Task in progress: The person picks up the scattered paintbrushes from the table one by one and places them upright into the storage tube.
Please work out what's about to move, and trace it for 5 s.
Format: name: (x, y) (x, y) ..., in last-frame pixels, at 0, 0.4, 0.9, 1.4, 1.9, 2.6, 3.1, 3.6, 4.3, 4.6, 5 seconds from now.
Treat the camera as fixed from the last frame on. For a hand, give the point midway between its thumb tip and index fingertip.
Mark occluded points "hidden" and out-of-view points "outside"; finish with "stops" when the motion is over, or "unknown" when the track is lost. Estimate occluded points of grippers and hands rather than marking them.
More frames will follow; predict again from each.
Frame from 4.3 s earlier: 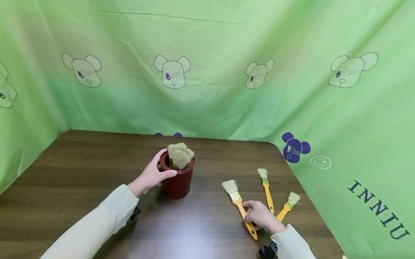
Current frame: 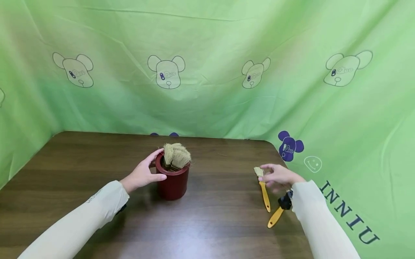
narrow yellow-handled paintbrush: (263, 189) (263, 189) (264, 187) (258, 185) (251, 162) (202, 141) (181, 138) (184, 146) hidden hidden hidden
right hand: (271, 174) (279, 192) (278, 196) (272, 193) (260, 171) (209, 152) (188, 150) (184, 153) (190, 142) (216, 148) (249, 166)

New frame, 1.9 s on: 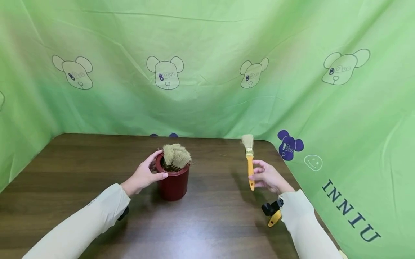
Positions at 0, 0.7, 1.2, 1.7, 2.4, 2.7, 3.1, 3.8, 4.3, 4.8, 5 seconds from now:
narrow yellow-handled paintbrush: (250, 160) (200, 140) (180, 137) (183, 145) hidden hidden hidden hidden hidden hidden hidden
narrow yellow-handled paintbrush: (278, 215) (278, 215) (278, 215) (278, 215) (278, 215) (278, 215) (278, 215) (278, 215) (278, 205) (272, 199) (268, 196)
right hand: (260, 170) (208, 152) (187, 149) (183, 152) (189, 141) (215, 147) (249, 165) (285, 196) (293, 208) (292, 201) (284, 199)

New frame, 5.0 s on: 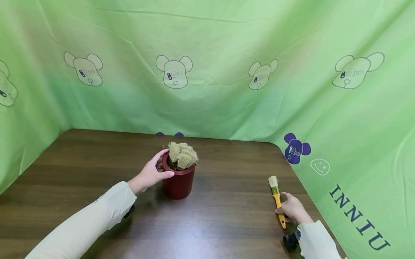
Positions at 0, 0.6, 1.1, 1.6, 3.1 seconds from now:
narrow yellow-handled paintbrush: (278, 201) (250, 188) (239, 164) (223, 149) (172, 150)
right hand: (290, 203) (263, 194) (248, 171) (229, 158) (183, 148)

